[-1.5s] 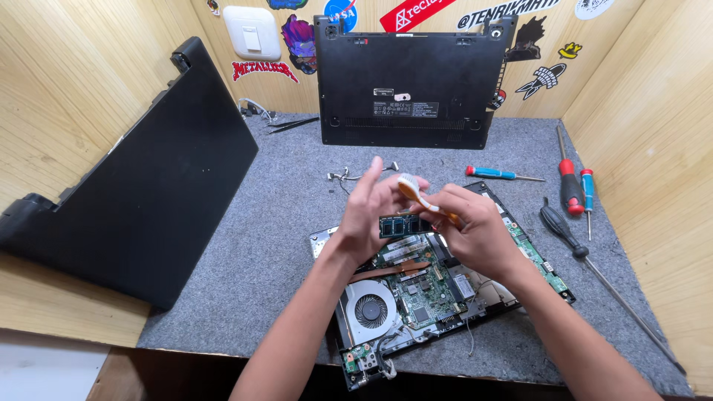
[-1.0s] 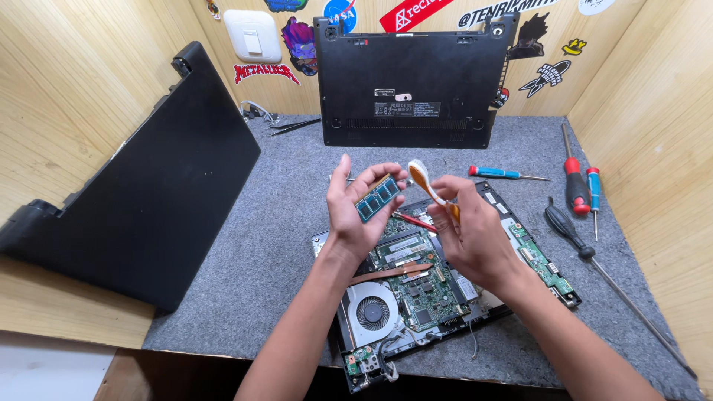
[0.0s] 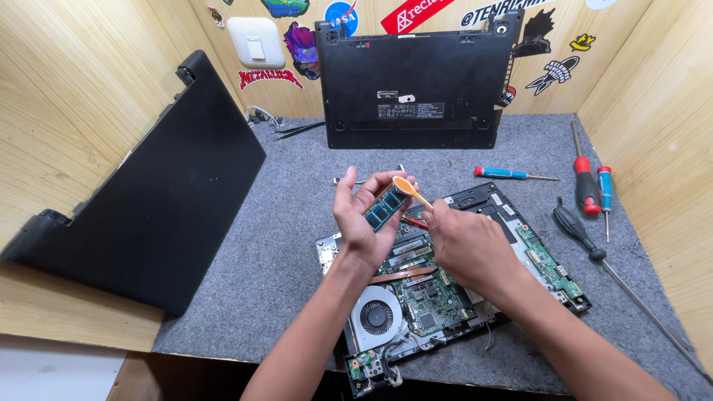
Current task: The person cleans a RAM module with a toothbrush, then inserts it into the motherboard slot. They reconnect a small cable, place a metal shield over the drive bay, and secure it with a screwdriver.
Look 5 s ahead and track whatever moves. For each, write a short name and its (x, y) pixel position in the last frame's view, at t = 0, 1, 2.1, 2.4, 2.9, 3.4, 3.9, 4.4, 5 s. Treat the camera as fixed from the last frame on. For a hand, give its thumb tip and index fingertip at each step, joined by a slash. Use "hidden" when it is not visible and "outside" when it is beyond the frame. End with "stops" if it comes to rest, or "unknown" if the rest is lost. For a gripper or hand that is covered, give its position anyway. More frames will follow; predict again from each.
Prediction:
blue-green RAM module: (385, 207) (385, 209) (384, 213) (387, 206) (386, 206) (375, 207) (392, 212) (413, 198) (425, 200)
orange and white toothbrush: (435, 209) (436, 208) (430, 220) (412, 235) (418, 233) (484, 183) (508, 185) stops
left hand: (345, 168)/(401, 174) (345, 171)/(400, 175) (348, 174)/(399, 180) (348, 171)/(400, 177) (349, 170)/(401, 175) (376, 175)/(390, 181) (386, 205)/(381, 170) (394, 190)/(396, 173) (416, 190)/(434, 182)
right hand: (425, 215)/(441, 226) (425, 214)/(442, 222) (420, 225)/(434, 232) (408, 240)/(419, 243) (412, 238)/(424, 242) (469, 188)/(485, 189) (426, 226)/(422, 200) (434, 215)/(425, 197) (432, 209)/(434, 190)

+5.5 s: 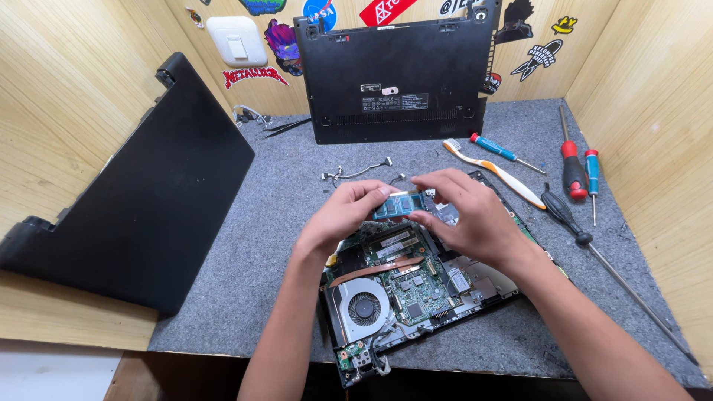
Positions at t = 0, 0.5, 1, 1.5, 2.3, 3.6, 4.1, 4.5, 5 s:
blue-green RAM module: (399, 205) (393, 244) (390, 245) (394, 244) (389, 243) (389, 245) (388, 247) (392, 245) (390, 241)
left hand: (389, 187)/(404, 194) (371, 204)/(375, 206) (373, 207)/(376, 208) (374, 217)/(376, 210) (375, 222)/(377, 210) (364, 247)/(374, 213) (366, 248)/(375, 214) (373, 252)/(376, 215) (376, 253)/(378, 215)
right hand: (415, 212)/(413, 181) (411, 249)/(405, 229) (405, 249)/(399, 231) (411, 247)/(410, 229) (407, 248)/(403, 228) (404, 248)/(403, 236) (401, 245)/(399, 241) (400, 247)/(396, 223) (412, 240)/(402, 225)

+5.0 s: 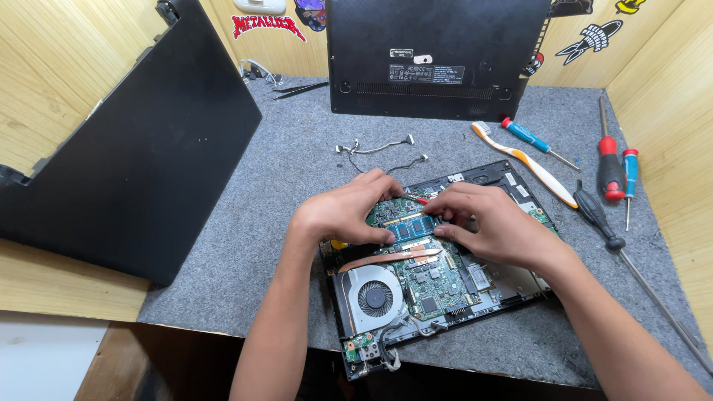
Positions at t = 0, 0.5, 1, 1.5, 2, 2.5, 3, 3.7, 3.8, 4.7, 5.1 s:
left hand: (393, 240)/(397, 198) (396, 225)/(397, 198) (390, 232)/(394, 199) (388, 232)/(394, 201) (390, 231)/(396, 199) (400, 251)/(399, 202) (392, 251)/(381, 228) stops
right hand: (437, 230)/(427, 213) (437, 234)/(426, 217) (427, 243)/(414, 223) (415, 241)/(411, 227) (414, 241)/(407, 221) (428, 232)/(416, 216) (433, 233)/(418, 215) (440, 234)/(430, 218) (440, 234)/(434, 225) (441, 233)/(442, 237) (444, 232)/(445, 233)

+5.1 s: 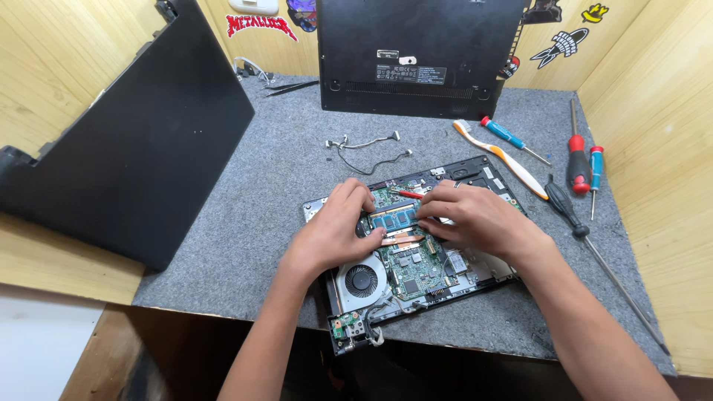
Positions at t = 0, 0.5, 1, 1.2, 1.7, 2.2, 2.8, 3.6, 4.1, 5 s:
left hand: (379, 233)/(369, 215) (391, 230)/(372, 214) (383, 229)/(371, 219) (382, 231)/(370, 221) (385, 233)/(381, 217) (376, 234)/(370, 220) (382, 234)/(373, 216) (384, 213)/(386, 204) (369, 229)/(361, 209) (369, 235)/(360, 217)
right hand: (425, 219)/(427, 219) (422, 223)/(416, 215) (419, 220)/(413, 212) (421, 225)/(414, 214) (420, 222)/(415, 209) (417, 222)/(413, 208) (424, 227)/(411, 209) (420, 220)/(411, 198) (413, 221)/(404, 202) (405, 226)/(394, 210)

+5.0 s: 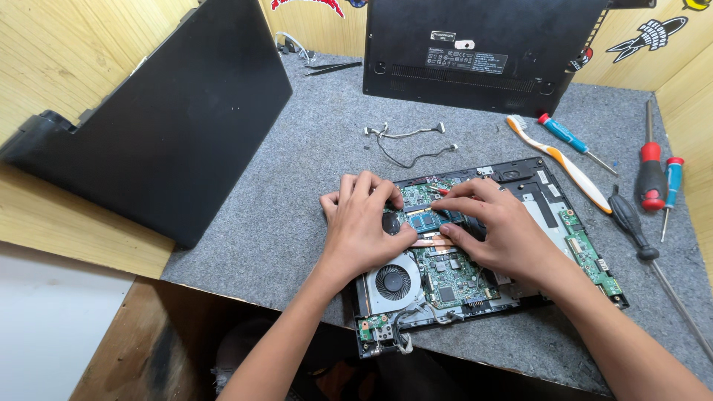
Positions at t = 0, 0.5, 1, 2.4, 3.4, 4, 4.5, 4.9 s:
left hand: (404, 231)/(396, 211) (403, 232)/(396, 211) (404, 232)/(397, 212) (402, 232)/(397, 213) (401, 231)/(398, 213) (421, 235)/(410, 210) (424, 231)/(402, 226) (416, 233)/(411, 230)
right hand: (444, 226)/(433, 207) (446, 224)/(436, 203) (435, 226)/(434, 209) (447, 226)/(430, 223) (454, 223)/(455, 204) (459, 223)/(459, 204) (458, 223)/(451, 219) (457, 226)/(453, 225)

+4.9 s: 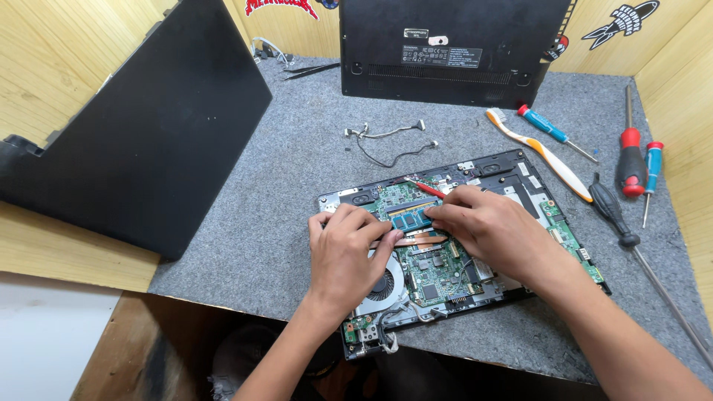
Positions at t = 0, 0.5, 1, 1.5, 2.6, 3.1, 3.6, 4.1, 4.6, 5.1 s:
blue-green RAM module: (414, 218) (414, 218) (414, 214) (416, 214) (416, 213) (416, 212) (412, 213) (419, 207) (414, 201) (407, 220)
left hand: (396, 233)/(392, 231) (395, 231)/(392, 231) (394, 229)/(391, 205) (393, 230)/(387, 205) (399, 231)/(387, 207) (403, 226)/(396, 211) (402, 224)/(391, 210) (395, 210)/(395, 207) (397, 207)/(397, 178) (400, 210)/(409, 204)
right hand: (437, 223)/(434, 223) (438, 220)/(436, 213) (436, 216)/(432, 205) (431, 216)/(417, 192) (434, 214)/(420, 189) (437, 215)/(432, 201) (436, 215)/(434, 206) (447, 204)/(444, 201) (439, 210)/(424, 180) (428, 217)/(414, 190)

